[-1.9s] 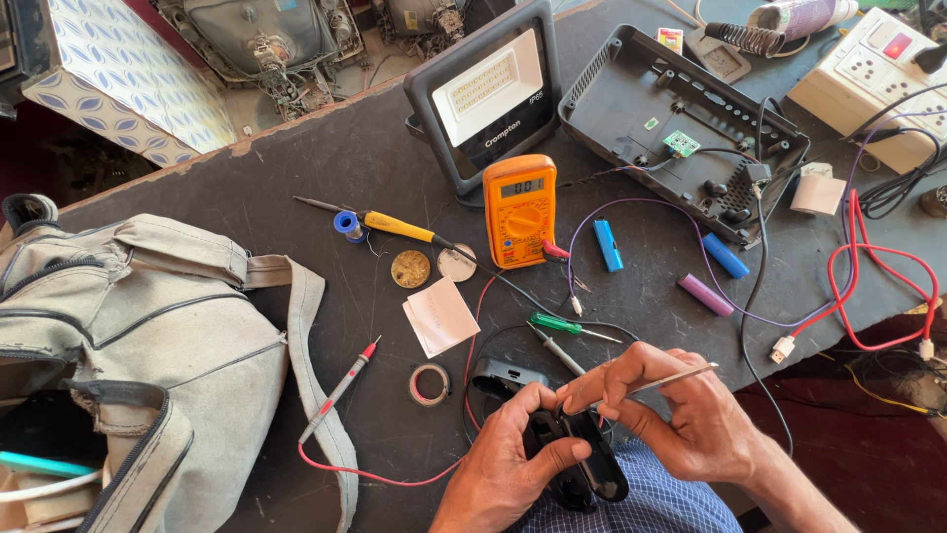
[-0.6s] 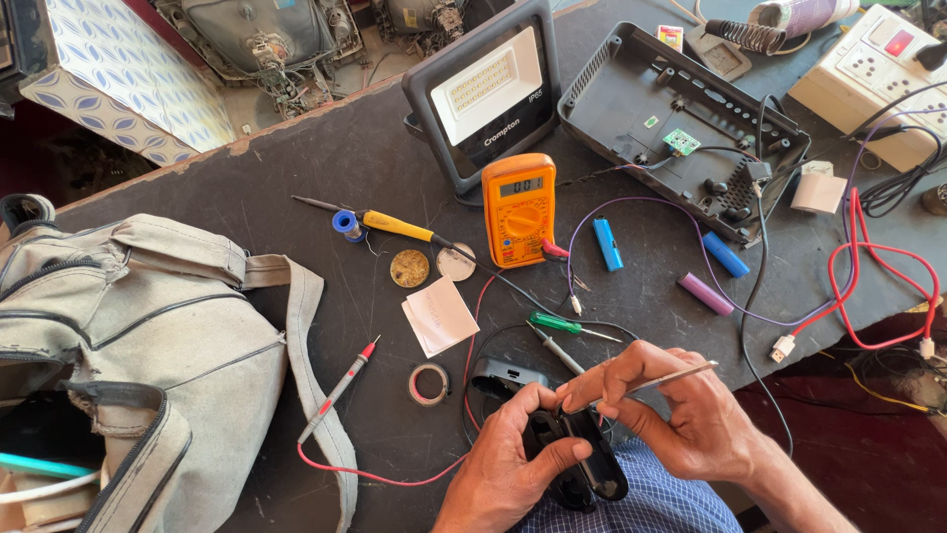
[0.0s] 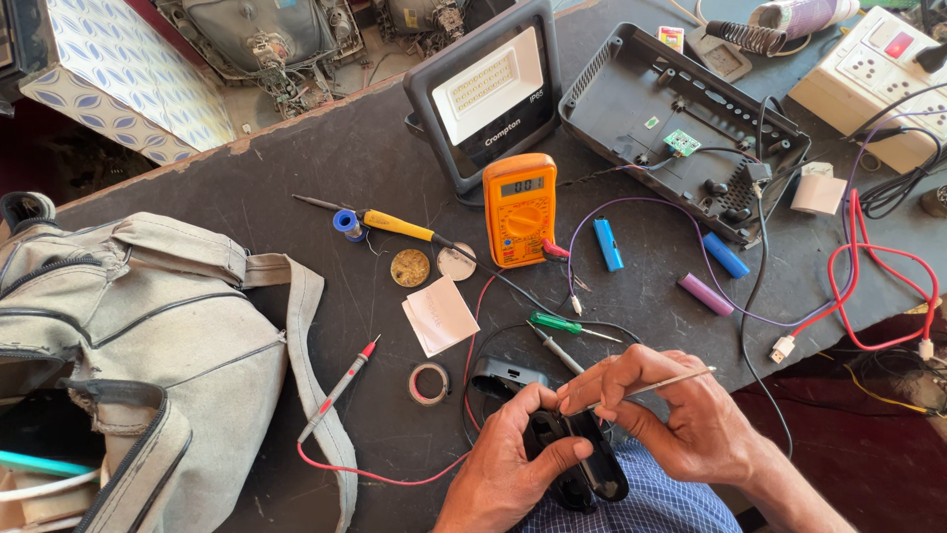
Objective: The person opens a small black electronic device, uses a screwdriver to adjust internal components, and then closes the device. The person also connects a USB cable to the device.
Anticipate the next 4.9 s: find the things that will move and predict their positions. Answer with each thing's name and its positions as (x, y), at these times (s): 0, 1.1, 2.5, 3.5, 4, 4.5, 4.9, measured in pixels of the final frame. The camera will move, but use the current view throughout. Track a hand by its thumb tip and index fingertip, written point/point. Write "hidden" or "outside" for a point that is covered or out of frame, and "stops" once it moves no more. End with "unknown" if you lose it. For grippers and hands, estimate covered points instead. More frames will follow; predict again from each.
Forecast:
thin flat metal pry tool: (656, 385) (659, 388) (658, 390) (661, 385) (672, 372) (641, 293) (612, 302)
black earbud case lid and tray: (580, 452) (581, 453) (579, 455) (579, 454) (577, 448) (549, 403) (536, 378)
left hand: (591, 443)/(574, 416) (589, 468)/(573, 413) (561, 439)/(570, 424) (562, 438)/(571, 423) (557, 434)/(568, 413) (533, 405)/(533, 366) (526, 390)/(511, 346)
right hand: (598, 406)/(619, 406) (600, 406)/(615, 409) (598, 410)/(615, 411) (602, 404)/(620, 406) (608, 385)/(621, 385) (636, 334)/(637, 304) (629, 329)/(641, 312)

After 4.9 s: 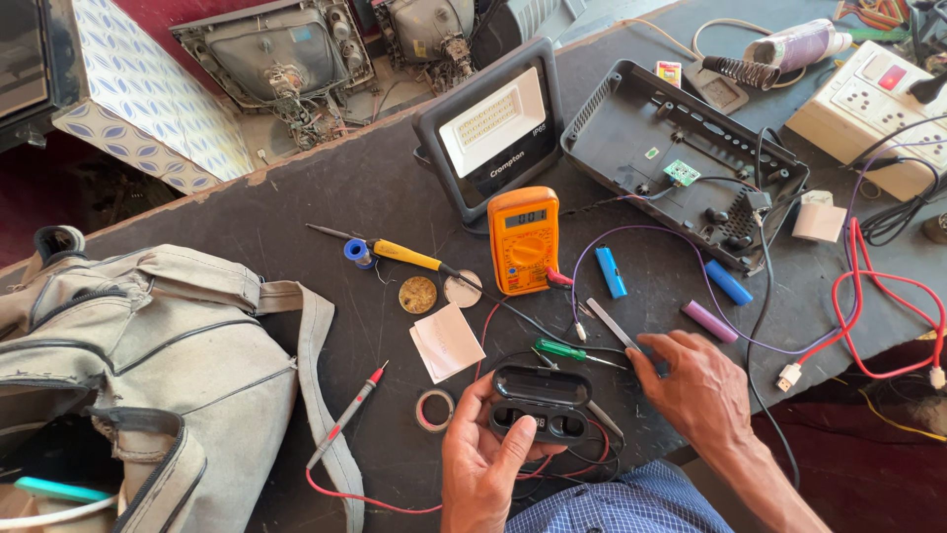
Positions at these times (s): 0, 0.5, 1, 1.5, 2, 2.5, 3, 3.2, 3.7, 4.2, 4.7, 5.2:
black earbud case lid and tray: (540, 404) (550, 395) (555, 404) (548, 402) (544, 406) (542, 402) (562, 369) (571, 355) (574, 348) (573, 348) (579, 338) (586, 325)
black earbud case bottom shell: (514, 409) (514, 409) (514, 409) (514, 409) (514, 409) (514, 409) (514, 409) (514, 409) (531, 396) (531, 393) (541, 397) (532, 404)
left hand: (531, 416)/(515, 372) (554, 428)/(520, 364) (569, 436)/(516, 357) (559, 431)/(522, 374) (561, 432)/(525, 373) (548, 418)/(524, 372) (520, 401)/(485, 351) (519, 421)/(488, 351) (540, 398)/(522, 356) (542, 395)/(530, 374) (539, 422)/(530, 368) (549, 411)/(515, 369)
right hand: (632, 353)/(644, 336) (584, 399)/(577, 345) (592, 385)/(585, 358) (603, 421)/(585, 394) (588, 428)/(573, 394) (588, 418)/(574, 392) (591, 388)/(582, 354) (599, 378)/(592, 345) (600, 370)/(596, 342) (596, 370)/(592, 342) (615, 353)/(603, 338) (625, 342)/(608, 324)

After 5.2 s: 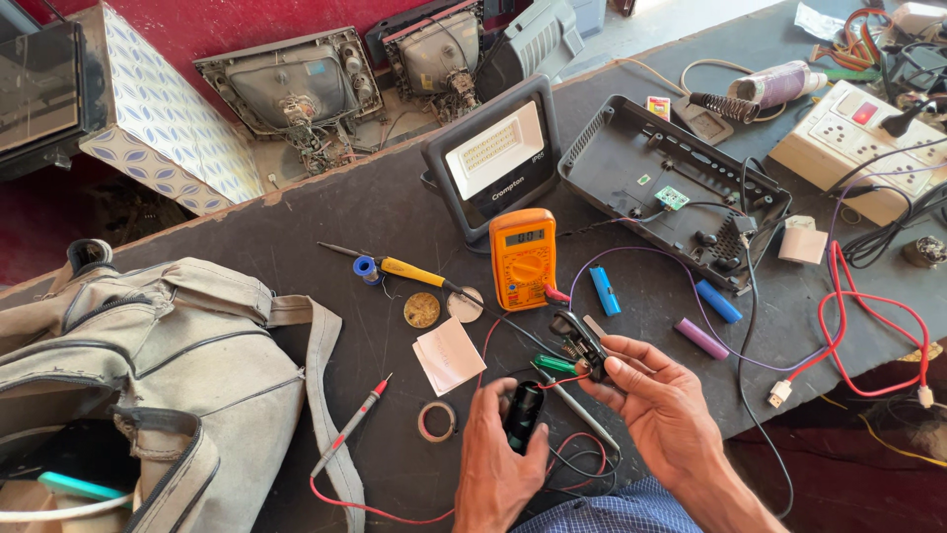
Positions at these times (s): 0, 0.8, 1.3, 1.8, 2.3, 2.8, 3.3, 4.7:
black earbud case lid and tray: (580, 343) (586, 325) (579, 329) (572, 328) (567, 326) (568, 330) (556, 339) (573, 331)
black earbud case bottom shell: (522, 415) (538, 422) (530, 425) (530, 415) (533, 416) (535, 416) (543, 425) (538, 427)
left hand: (543, 428)/(511, 385) (536, 386)/(545, 367) (524, 389)/(534, 370) (529, 389)/(517, 354) (539, 380)/(524, 358) (523, 375)/(521, 362) (529, 379)/(540, 367) (550, 382)/(549, 378)
right hand: (618, 361)/(601, 343) (631, 345)/(613, 327) (620, 349)/(607, 328) (607, 353)/(600, 328) (596, 357)/(600, 327) (589, 365)/(596, 331) (578, 371)/(588, 336) (595, 368)/(607, 331)

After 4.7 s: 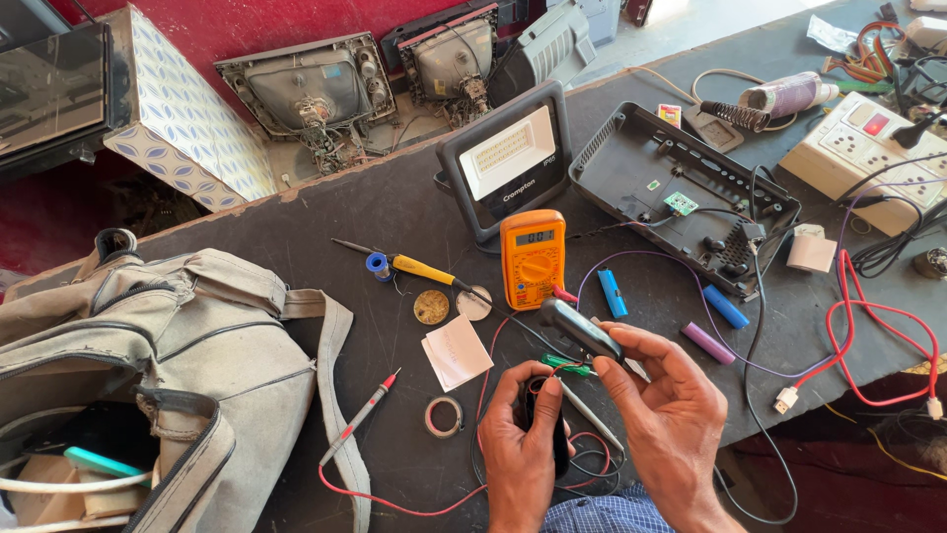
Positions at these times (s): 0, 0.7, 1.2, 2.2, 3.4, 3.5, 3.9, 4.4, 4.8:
black earbud case lid and tray: (582, 330) (579, 334) (558, 352) (565, 343) (543, 363) (545, 365) (553, 355) stops
black earbud case bottom shell: (545, 423) (547, 424) (541, 425) (552, 415) (549, 411) (549, 412) (542, 399) (545, 392) (546, 392)
left hand: (557, 380)/(556, 377) (546, 384)/(552, 373) (532, 385)/(545, 378) (546, 385)/(542, 368) (522, 375)/(525, 360) (521, 374)/(522, 358) (531, 401)/(521, 346) (567, 414)/(510, 345) (571, 409)/(515, 347)
right hand: (602, 368)/(615, 331) (601, 367)/(612, 335) (580, 387)/(588, 354) (588, 376)/(596, 346) (567, 394)/(574, 360) (568, 393)/(575, 359) (576, 386)/(581, 357) (590, 386)/(587, 358) (593, 387)/(591, 356)

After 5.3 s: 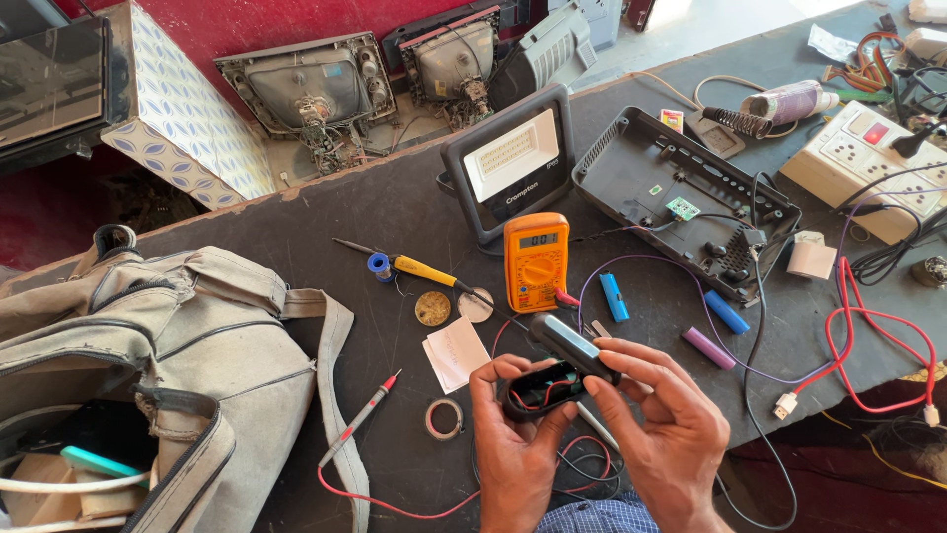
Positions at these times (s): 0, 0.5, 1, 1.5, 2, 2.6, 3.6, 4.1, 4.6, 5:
black earbud case lid and tray: (573, 349) (571, 356) (559, 371) (575, 387) (599, 366) (592, 365) (582, 386) (574, 397) stops
black earbud case bottom shell: (543, 394) (544, 402) (545, 414) (569, 422) (580, 412) (576, 414) (578, 424) stops
left hand: (577, 406)/(521, 373) (580, 405)/(544, 354) (586, 420)/(540, 352) (598, 438)/(563, 363) (610, 441)/(547, 374) (547, 407)/(554, 375) (552, 417)/(562, 382) (526, 418)/(547, 377) (539, 408)/(559, 390) (541, 397)/(561, 390)
right hand: (595, 385)/(604, 353) (574, 391)/(599, 363) (593, 405)/(583, 368) (604, 399)/(586, 363) (625, 373)/(613, 346) (614, 381)/(613, 347) (602, 398)/(610, 364) (593, 417)/(599, 382) (590, 417)/(592, 384) (596, 409)/(597, 383)

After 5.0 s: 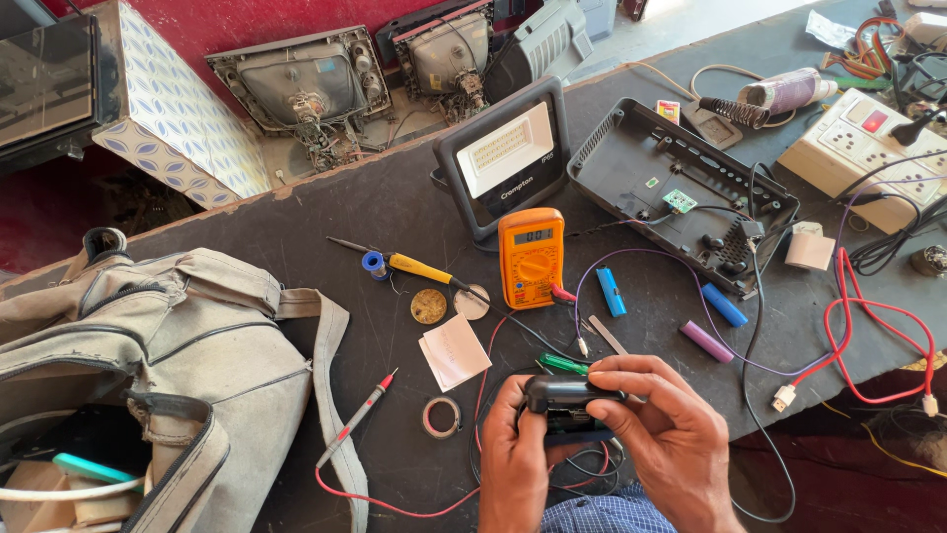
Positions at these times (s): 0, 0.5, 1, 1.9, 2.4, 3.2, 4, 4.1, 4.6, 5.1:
black earbud case lid and tray: (573, 394) (579, 404) (581, 405) (579, 403) (579, 404) (584, 408) (589, 412) (590, 415) (592, 428) (593, 442)
black earbud case bottom shell: (573, 426) (570, 433) (572, 430) (576, 430) (576, 431) (580, 434) (582, 440) (583, 443) (582, 456) (584, 465)
left hand: (539, 395)/(559, 387) (585, 448)/(555, 372) (596, 445)/(569, 381) (593, 441)/(565, 373) (598, 455)/(567, 373) (599, 456)/(573, 376) (598, 460)/(568, 373) (599, 461)/(565, 375) (606, 471)/(559, 376) (601, 474)/(550, 381)
right hand: (594, 406)/(595, 379) (602, 420)/(599, 389) (601, 428)/(599, 392) (616, 424)/(592, 393) (617, 421)/(593, 395) (621, 428)/(602, 401) (629, 439)/(609, 408) (629, 443)/(609, 410) (631, 468)/(613, 429) (632, 477)/(612, 436)

